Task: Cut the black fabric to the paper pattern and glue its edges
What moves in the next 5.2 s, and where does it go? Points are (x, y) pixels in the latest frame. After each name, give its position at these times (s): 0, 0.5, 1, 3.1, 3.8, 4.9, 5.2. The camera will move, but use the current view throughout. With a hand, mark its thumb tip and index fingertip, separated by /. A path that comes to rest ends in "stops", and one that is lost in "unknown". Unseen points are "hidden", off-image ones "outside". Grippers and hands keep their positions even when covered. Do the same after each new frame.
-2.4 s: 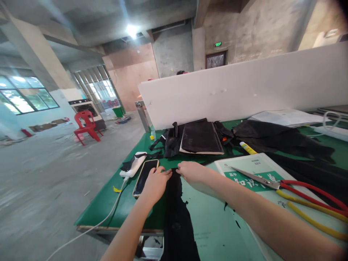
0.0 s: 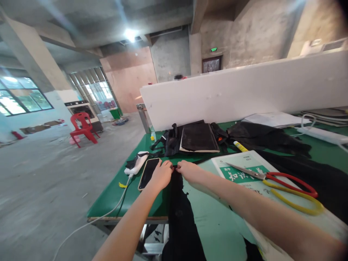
yellow glue stick: (240, 146) (240, 146) (240, 146) outside outside outside outside
large black fabric piece: (181, 214) (183, 240) (183, 240) (183, 250) (182, 247) outside outside
left hand: (169, 172)/(175, 171) (156, 216)/(160, 203) outside/(165, 259) outside outside unknown

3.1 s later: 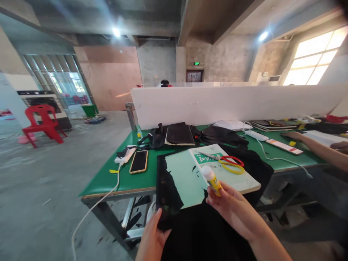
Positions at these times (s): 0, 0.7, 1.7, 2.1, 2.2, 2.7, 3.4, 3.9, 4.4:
yellow glue stick: (213, 181) (191, 206) (171, 229) (179, 232) (177, 229) (184, 241) (199, 227) (174, 206) (157, 217)
left hand: (162, 213)/(160, 209) (166, 218)/(165, 212) (169, 232)/(169, 229) (179, 237)/(182, 233) (176, 233)/(180, 231) (184, 239)/(183, 233) (159, 204)/(161, 202) (163, 209)/(164, 208) unknown
right hand: (222, 189)/(211, 184) (197, 190)/(192, 188) (185, 240)/(185, 215) (189, 228)/(180, 243) (184, 253)/(182, 231) (191, 231)/outside (196, 217)/(198, 226) (170, 192)/(173, 198) (149, 214)/(152, 222)

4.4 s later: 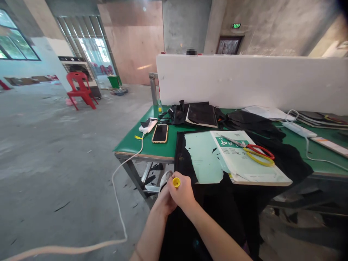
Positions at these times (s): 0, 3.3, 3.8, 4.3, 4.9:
yellow glue stick: (176, 183) (179, 196) (190, 185) (196, 189) (189, 187)
right hand: (171, 179)/(173, 185) (172, 191)/(175, 197) (187, 176)/(191, 183) (189, 184)/(191, 191) (183, 182)/(185, 190)

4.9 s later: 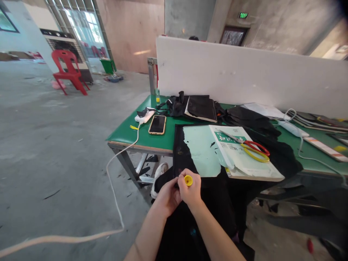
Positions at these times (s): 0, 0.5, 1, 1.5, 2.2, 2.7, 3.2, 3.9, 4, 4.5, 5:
yellow glue stick: (188, 181) (211, 180) (203, 179) (194, 177) (234, 139) (231, 146) stops
left hand: (181, 179)/(184, 179) (183, 178)/(184, 177) (184, 182)/(183, 181) (183, 182)/(183, 181) (176, 180)/(179, 178) (175, 182)/(181, 181) (170, 180)/(168, 168) (175, 170)/(176, 173) (175, 170)/(175, 173) (174, 170)/(171, 167) (179, 166)/(179, 169)
right hand: (181, 176)/(183, 183) (218, 168)/(223, 178) (198, 174)/(199, 182) (192, 172)/(194, 181) (229, 139)/(234, 134) (186, 196)/(185, 174) (198, 181)/(191, 178) (197, 174)/(194, 177) (196, 172)/(194, 175) (192, 168)/(194, 170) (193, 167)/(194, 168)

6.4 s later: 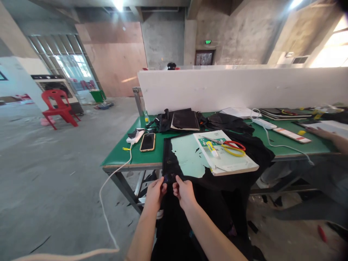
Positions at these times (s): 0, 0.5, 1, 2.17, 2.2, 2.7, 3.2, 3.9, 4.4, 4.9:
yellow glue stick: (212, 149) (212, 149) (212, 149) (212, 149) (212, 149) (212, 149) (208, 146) (179, 168) (173, 171) (176, 167)
right hand: (175, 174)/(176, 185) (175, 173)/(176, 186) (180, 174)/(180, 182) (184, 175)/(184, 183) (185, 175)/(184, 183) (209, 167)/(204, 174) (207, 147)/(211, 149) (178, 168)/(177, 165) (172, 170)/(173, 169) (175, 167)/(175, 165)

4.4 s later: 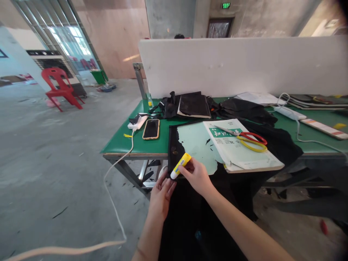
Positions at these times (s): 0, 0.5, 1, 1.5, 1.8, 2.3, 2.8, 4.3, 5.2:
yellow glue stick: (181, 165) (184, 162) (181, 163) (183, 167) (188, 165) (183, 161) (179, 163) (182, 163) (196, 154)
left hand: (170, 179)/(165, 172) (172, 177)/(169, 175) (170, 175)/(175, 172) (171, 172)/(175, 166) (172, 174)/(176, 170) (171, 175)/(175, 169) (171, 174)/(177, 170) (171, 173)/(180, 169) (166, 172)/(175, 166)
right hand: (180, 166)/(181, 165) (184, 164)/(184, 160) (180, 162)/(180, 162) (181, 169)/(182, 168) (187, 168)/(187, 165) (181, 164)/(181, 160) (178, 164)/(179, 163) (181, 165)/(181, 163) (194, 156)/(193, 154)

